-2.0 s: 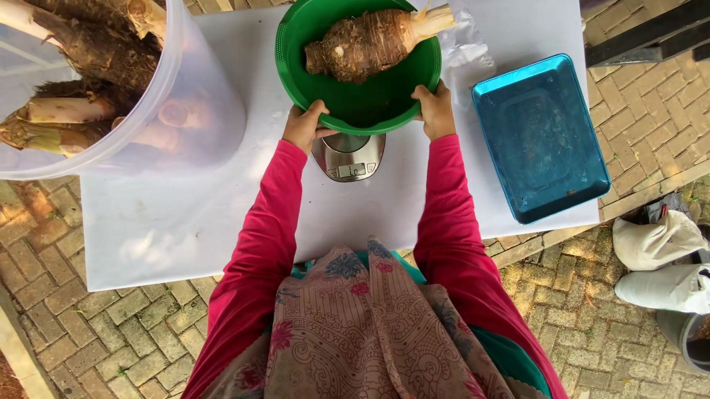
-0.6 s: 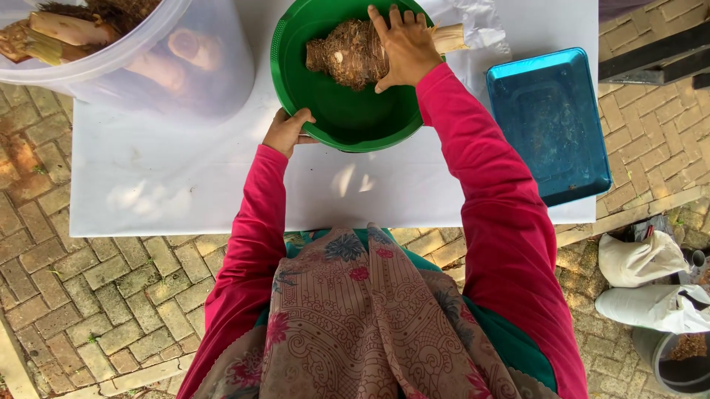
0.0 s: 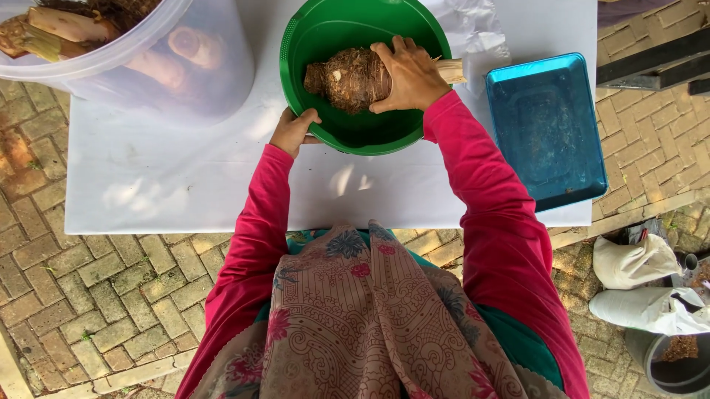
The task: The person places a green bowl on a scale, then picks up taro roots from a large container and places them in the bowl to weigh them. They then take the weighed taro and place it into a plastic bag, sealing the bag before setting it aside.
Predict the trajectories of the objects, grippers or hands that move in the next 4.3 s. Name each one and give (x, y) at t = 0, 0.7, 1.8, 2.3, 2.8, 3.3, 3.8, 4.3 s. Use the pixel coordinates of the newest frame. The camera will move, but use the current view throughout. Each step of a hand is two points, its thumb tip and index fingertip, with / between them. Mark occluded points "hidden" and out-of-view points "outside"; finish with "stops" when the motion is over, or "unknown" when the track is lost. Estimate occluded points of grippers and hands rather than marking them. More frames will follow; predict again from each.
green plastic bowl: (364, 71) (365, 75) (352, 95) (350, 105) (361, 83) (353, 70) (354, 76) (353, 91)
brown taro root with pale stem: (364, 79) (365, 79) (354, 89) (354, 89) (369, 75) (403, 57) (508, 122) (509, 162)
left hand: (315, 112)/(313, 112) (307, 103)/(304, 93) (304, 95)/(296, 81) (308, 105)/(292, 88) (320, 110)/(315, 102) (308, 97)/(305, 80) (300, 105)/(300, 93) (303, 121)/(300, 110)
right hand: (376, 107)/(376, 45) (369, 113)/(377, 41) (416, 124)/(430, 113) (421, 150)/(433, 140) (392, 108)/(399, 44) (408, 97)/(448, 42) (478, 167)/(535, 147) (482, 204)/(527, 194)

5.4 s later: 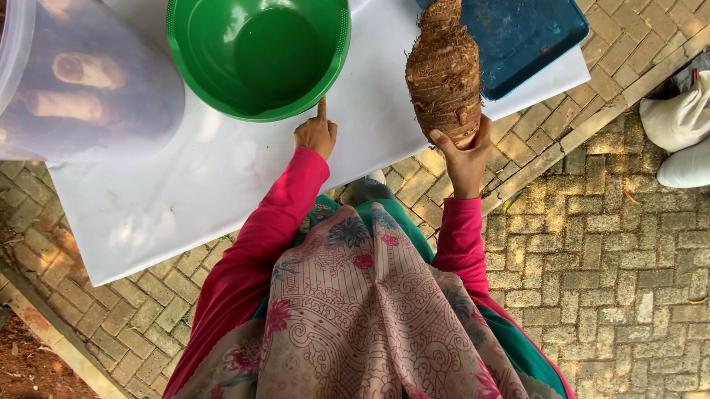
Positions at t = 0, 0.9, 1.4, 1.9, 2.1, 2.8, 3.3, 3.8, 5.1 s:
brown taro root with pale stem: (445, 75) (452, 81) (437, 93) (427, 129) (429, 135) (430, 99) (428, 91) (430, 87) outside
left hand: (329, 124)/(318, 91) (325, 125)/(318, 93) (310, 164)/(302, 135) (298, 214)/(262, 176) (301, 213)/(260, 174) (311, 201)/(254, 169) (311, 201)/(255, 168) (311, 201)/(254, 169) (213, 95)/(189, 97)
right hand: (433, 132)/(466, 107) (440, 135)/(471, 112) (426, 146)/(456, 124) (410, 182)/(434, 162) (412, 185)/(437, 164) (431, 144)/(442, 126) (439, 129)/(445, 117) (444, 142)/(436, 120) (319, 29)/outside

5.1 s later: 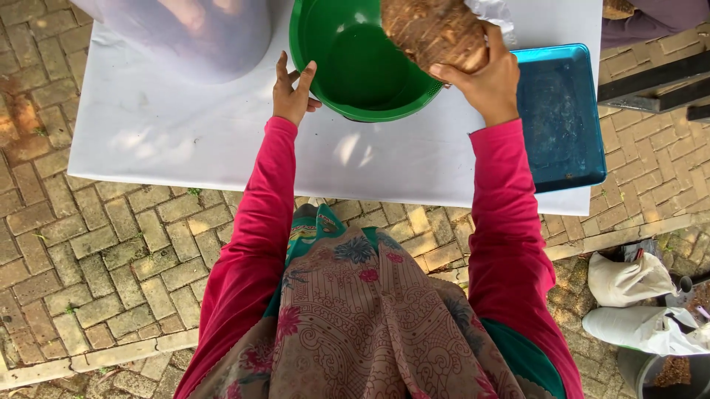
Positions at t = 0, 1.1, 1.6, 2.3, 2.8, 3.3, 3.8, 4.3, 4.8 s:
brown taro root with pale stem: (435, 31) (371, 55) (370, 53) (378, 55) stops
left hand: (310, 64)/(280, 53) (320, 73)/(309, 60) (320, 67)/(290, 55) (305, 95)/(280, 81) (286, 124)/(269, 108) (302, 133)/(290, 114) (302, 130)/(297, 113) stops
right hand: (438, 65)/(477, 25) (389, 92)/(410, 25) (389, 68)/(418, 11) (458, 62)/(465, 54) (449, 48)/(453, 38) (455, 28)/(489, 11) (487, 29)/(500, 27) (505, 17)/(506, 16) (501, 29)/(506, 23)

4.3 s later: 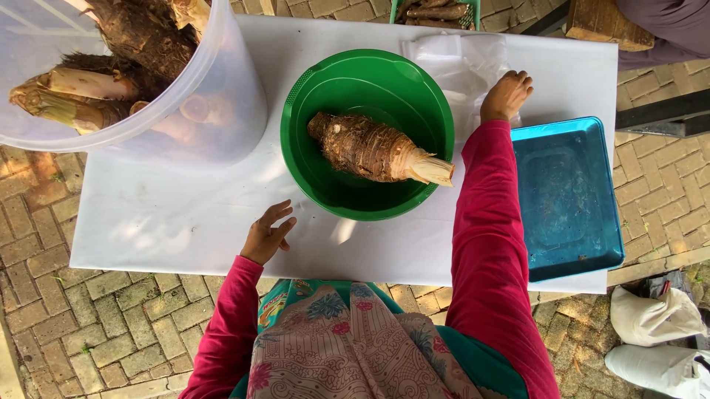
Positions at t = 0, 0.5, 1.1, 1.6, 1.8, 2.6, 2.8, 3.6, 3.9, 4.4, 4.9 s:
clear plastic bag: hidden hidden (482, 82) (539, 78) (559, 85) (520, 342) (488, 381) (461, 376) (447, 360) (321, 247) (257, 233)
clear plastic bag: hidden hidden (482, 82) (537, 75) (556, 81) (521, 265) (494, 289) (450, 301) (437, 302) (576, 329) (484, 280)
left hand: (293, 222)/(288, 202) (295, 224)/(291, 204) (296, 223)/(293, 203) (315, 239)/(317, 219) (333, 256)/(339, 233) (488, 339)/(502, 313) (460, 333)/(462, 335) (453, 350)/(444, 355) (445, 355)/(440, 356) (231, 286)/(240, 291) (191, 286)/(195, 281)
right hand: (508, 84)/(510, 82) (505, 93)/(511, 87) (522, 64)/(524, 70) (651, 37)/(643, 50) (696, 51)/(685, 80) (593, 345)/(568, 335) outside/(530, 397) (458, 381)/(466, 369) (479, 345)/(469, 346) outside/(651, 391) (511, 279)/(503, 276)

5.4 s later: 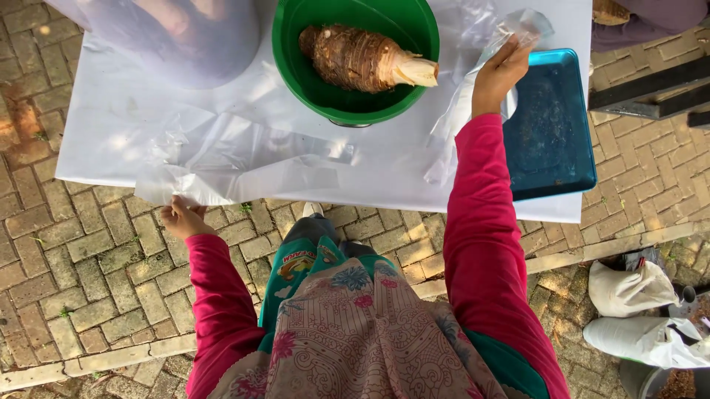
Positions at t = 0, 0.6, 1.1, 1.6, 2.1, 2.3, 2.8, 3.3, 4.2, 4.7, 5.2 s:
clear plastic bag: (238, 157) (234, 140) (283, 131) (305, 181) (355, 236) (368, 234) (382, 238) (374, 247) (333, 232) (340, 222) (294, 219)
clear plastic bag: (475, 94) (482, 31) (474, 77) stops
left hand: (172, 195)/(174, 201) (237, 177)/(212, 155) (287, 166)/(286, 157) (295, 191)/(297, 192) (354, 243)/(341, 211) (346, 213)/(350, 218) (366, 229)/(359, 232) (352, 233)/(348, 235) (287, 209)/(282, 212) (349, 238)/(337, 229) (238, 174)/(243, 183)
right hand: (509, 36)/(506, 39) (485, 1)/(487, 4) (371, 152)/(372, 155) (351, 185)/(356, 145) (358, 208)/(368, 216) (373, 213)/(375, 221) (376, 225)/(386, 231) (375, 232)/(374, 229) (357, 272)/(358, 252) (336, 263)/(331, 253) (358, 201)/(346, 203)

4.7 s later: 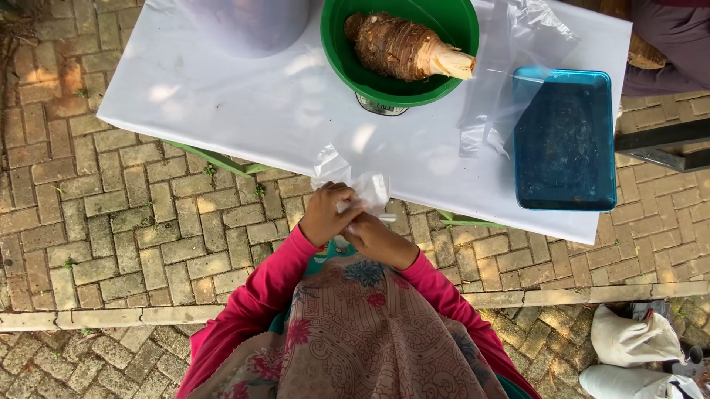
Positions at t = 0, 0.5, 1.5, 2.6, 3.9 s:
brown taro root with pale stem: (404, 49) (404, 49) (405, 50) (403, 64) (332, 209)
clear plastic bag: (355, 193) (313, 178) (324, 117) (281, 117) (358, 244)
left hand: (362, 208)/(352, 198) (269, 122)/(272, 132) (341, 67)/(319, 28) (247, 65)/(270, 71) (354, 218)/(350, 192)
right hand: (344, 234)/(341, 225) (377, 173)/(364, 175) (447, 39)/(451, 41) (491, 29)/(464, 21) (319, 238)/(308, 179)

